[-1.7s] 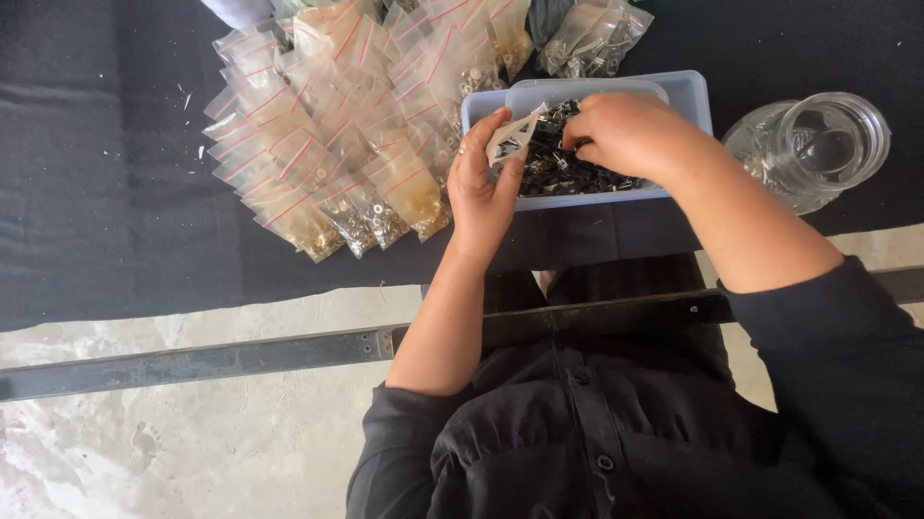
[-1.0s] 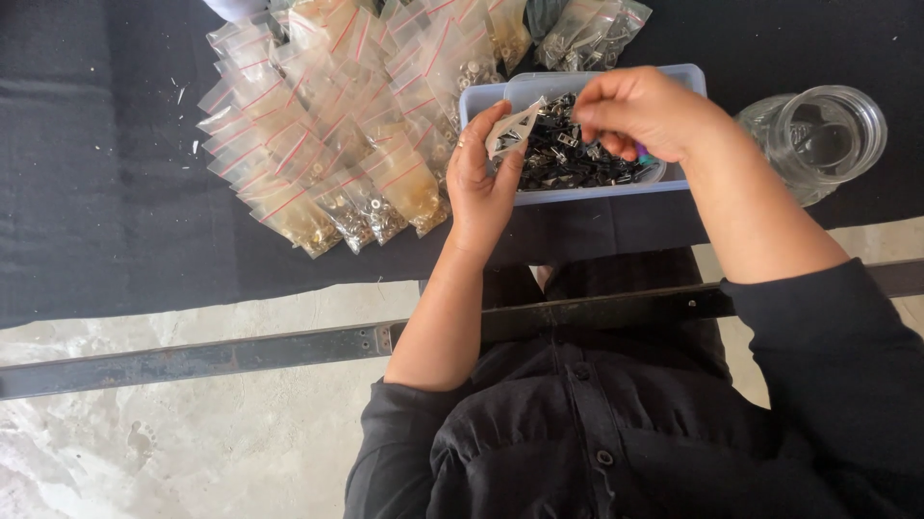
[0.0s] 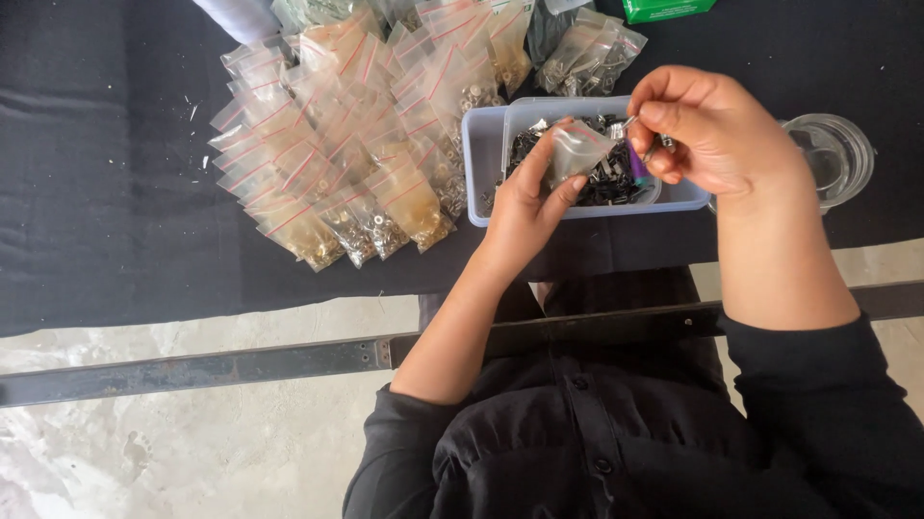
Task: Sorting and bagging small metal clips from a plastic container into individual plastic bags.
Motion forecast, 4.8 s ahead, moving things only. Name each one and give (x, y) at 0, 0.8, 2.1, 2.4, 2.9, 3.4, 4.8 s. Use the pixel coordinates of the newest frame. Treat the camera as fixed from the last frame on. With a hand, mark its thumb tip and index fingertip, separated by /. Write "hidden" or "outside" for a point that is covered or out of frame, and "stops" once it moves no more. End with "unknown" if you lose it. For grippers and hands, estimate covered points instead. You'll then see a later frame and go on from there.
small clear zip bag of metal clips: (577, 150) (576, 165) (569, 160) (561, 159) (556, 167) outside (540, 25)
handful of small silver metal clips: (642, 134) (608, 140) hidden hidden hidden hidden hidden
left hand: (582, 182)/(566, 126) (579, 186)/(568, 137) (571, 186)/(548, 136) (570, 184)/(551, 133) (579, 192)/(542, 125) (592, 204)/(600, 168) (594, 206)/(599, 175)
right hand: (639, 111)/(637, 117) (609, 152)/(589, 163) (604, 149)/(544, 147) (578, 138)/(537, 119) (581, 149)/(584, 155) outside outside

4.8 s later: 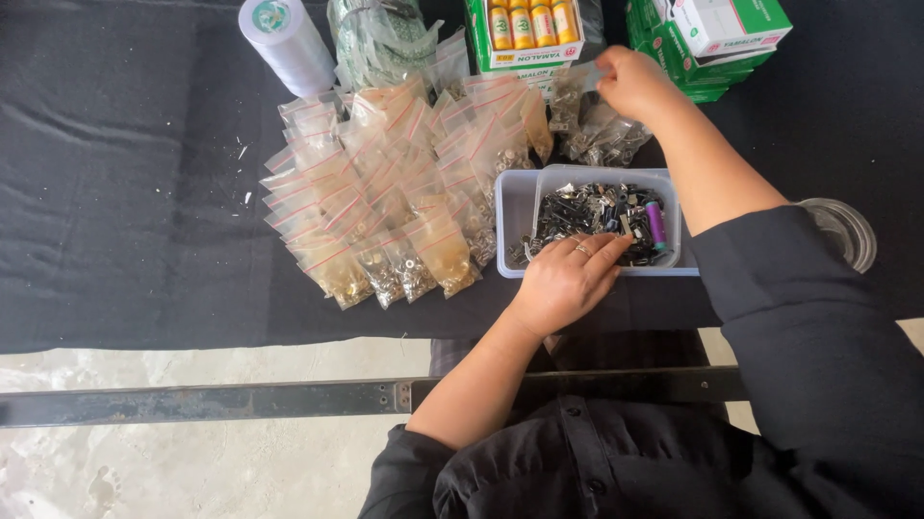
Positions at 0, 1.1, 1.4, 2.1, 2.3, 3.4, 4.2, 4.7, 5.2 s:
small clear zip bag of metal clips: (567, 101) (571, 132) stops
small clear zip bag of metal clips: hidden (626, 221) (600, 246) (622, 261) (635, 287) (648, 333) stops
left hand: (619, 265)/(626, 237) (612, 261)/(573, 196) (599, 264)/(609, 220) (615, 276)/(630, 255) (630, 276)/(656, 271) (636, 348)/(654, 337) (637, 351)/(654, 343) stops
right hand: (601, 82)/(598, 63) (660, 188)/(660, 181) (634, 229)/(633, 218) (638, 250)/(648, 255) (648, 272)/(661, 271) (619, 236)/(598, 233) (609, 202)/(598, 200) (581, 213)/(580, 210) (593, 211)/(594, 215)

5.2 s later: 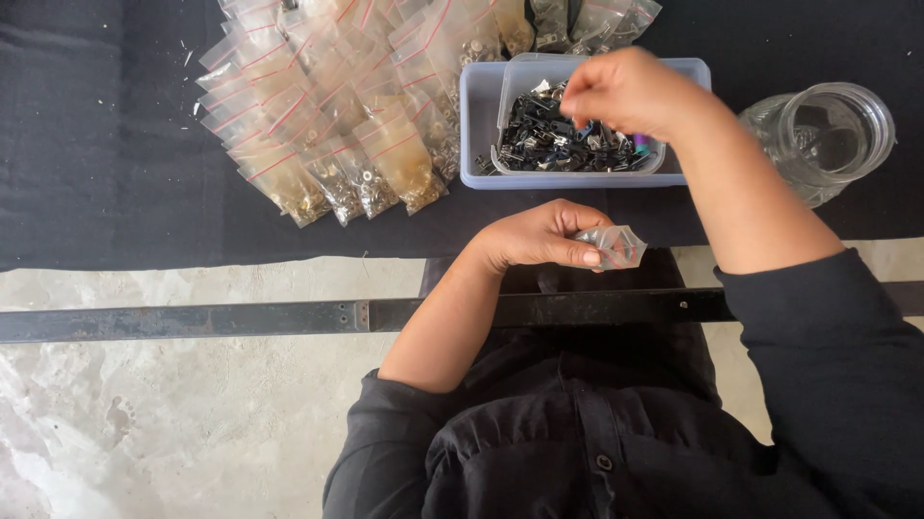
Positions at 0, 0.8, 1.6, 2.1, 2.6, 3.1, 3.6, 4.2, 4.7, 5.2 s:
small clear zip bag of metal clips: (614, 247) (614, 251) (611, 252) (612, 257) (614, 256) (615, 252) (611, 249) (610, 254) (603, 238) (553, 91)
handful of small silver metal clips: hidden (579, 118) hidden hidden hidden hidden (599, 111) (594, 138) (607, 118) (622, 97)
left hand: (599, 260)/(621, 255) (601, 264)/(619, 261) (597, 266)/(617, 262) (597, 271)/(617, 267) (598, 270)/(619, 266) (599, 266)/(622, 261) (596, 263)/(620, 259) (596, 270)/(618, 264) (588, 253)/(615, 245) (552, 102)/(573, 69)
right hand: (564, 107)/(565, 113) (584, 110)/(576, 119) (521, 155)/(515, 157) (521, 154)/(513, 141) (546, 120)/(549, 122) (584, 110)/(578, 110) (577, 93)/(576, 95) (601, 138)/(610, 142) (597, 143)/(594, 152) (622, 75)/(614, 69)

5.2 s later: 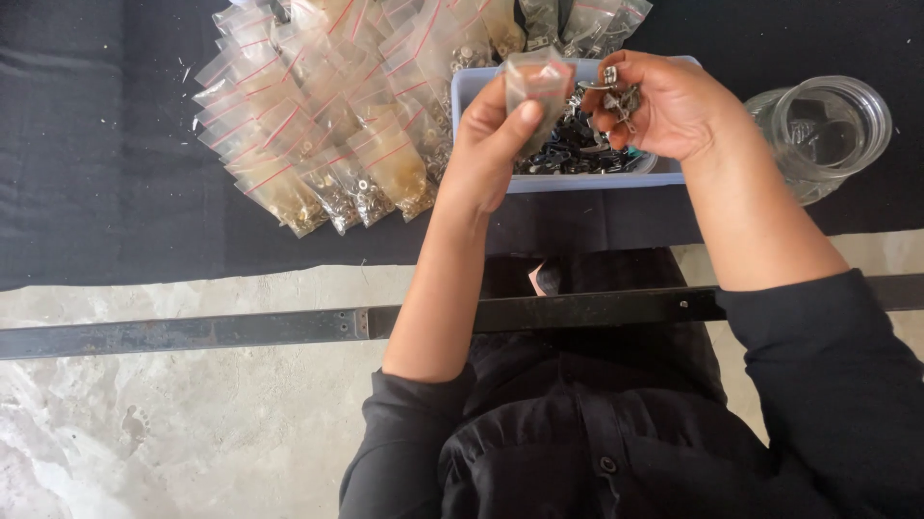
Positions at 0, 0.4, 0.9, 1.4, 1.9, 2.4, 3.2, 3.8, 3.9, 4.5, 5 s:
small clear zip bag of metal clips: (537, 98) (553, 136) (564, 129) (572, 124) (565, 134) (565, 133) (559, 127) (541, 116) (548, 118) (556, 133) (557, 132)
handful of small silver metal clips: (612, 98) (618, 100) (618, 98) (628, 87) (595, 109) (593, 98) (579, 79) (627, 47) (630, 52) (576, 112) (579, 109)
left hand: (536, 109)/(557, 75) (556, 123)/(570, 97) (578, 158)/(574, 92) (567, 158)/(573, 83) (569, 161)/(569, 86) (568, 160)/(569, 88) (566, 157)/(560, 80) (564, 142)/(550, 75) (565, 147)/(557, 77) (570, 155)/(565, 83) (570, 156)/(565, 83)
right hand: (611, 76)/(602, 70) (613, 82)/(599, 77) (577, 111)/(583, 116) (617, 102)/(589, 86) (591, 126)/(560, 117) (583, 113)/(572, 114) (578, 92)/(580, 68) (621, 58)/(629, 27) (621, 62)/(615, 43) (586, 113)/(563, 119) (589, 110)/(558, 110)

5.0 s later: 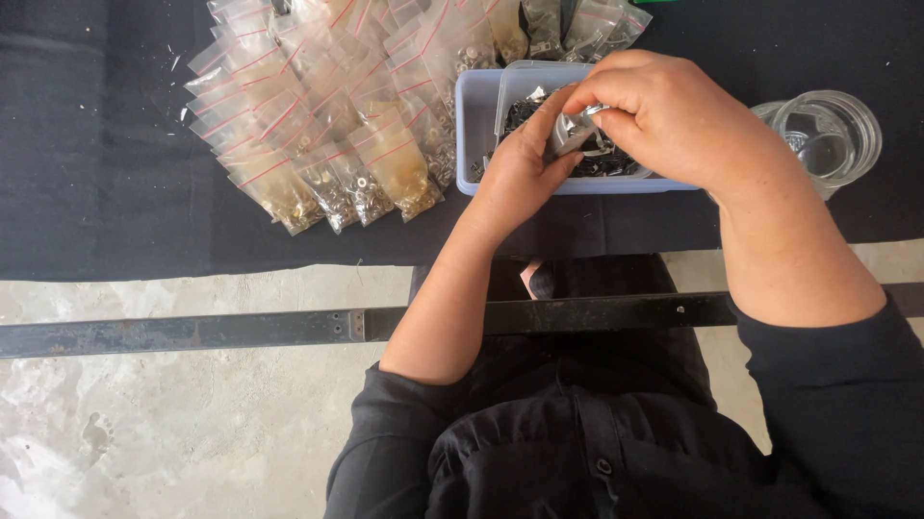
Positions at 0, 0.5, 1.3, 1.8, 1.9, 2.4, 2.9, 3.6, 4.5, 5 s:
small clear zip bag of metal clips: (572, 133) (572, 128) (582, 134) outside outside (535, 31) (554, 39) stops
small clear zip bag with red seal: hidden hidden hidden hidden hidden hidden (589, 17) (608, 52) (572, 163) (573, 150)
left hand: (576, 159)/(575, 86) (578, 156)/(571, 85) (581, 167)/(582, 85) (586, 162)/(576, 78) (588, 161)/(590, 87) (586, 160)/(594, 97) (587, 164)/(598, 104) (585, 157)/(534, 65) (581, 181)/(597, 150) (578, 150)/(590, 129)
right hand: (602, 112)/(571, 112) (602, 109)/(578, 108) (603, 149)/(579, 108) outside outside (533, 1)/(530, 8) (597, 14)/(612, 20) (651, 21)/(654, 17) (597, 136)/(595, 133) (594, 141)/(594, 124)

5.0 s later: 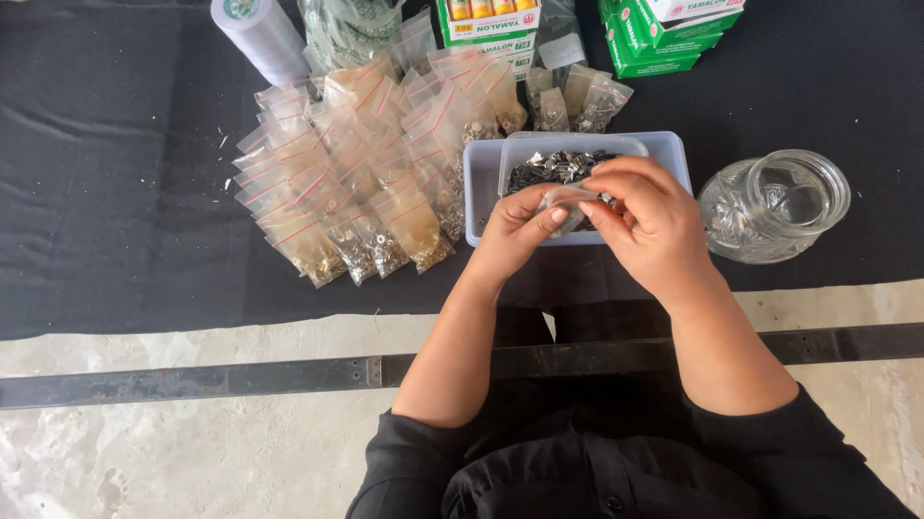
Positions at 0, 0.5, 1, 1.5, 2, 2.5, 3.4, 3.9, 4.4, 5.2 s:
small clear zip bag with red seal: (567, 206) (562, 219) (569, 242) (550, 229) (491, 177) stops
left hand: (572, 206)/(582, 187) (577, 230)/(585, 199) (566, 238)/(586, 223) (547, 221)/(567, 197) (480, 186)/(505, 159) stops
right hand: (585, 198)/(583, 184) (578, 229)/(577, 223) (587, 224)/(571, 228) (557, 216)/(542, 217) (593, 181)/(581, 181) (541, 194)/(535, 200) (546, 190)/(529, 200) (510, 225)/(523, 218) (551, 191)/(542, 196) (567, 196)/(565, 198)

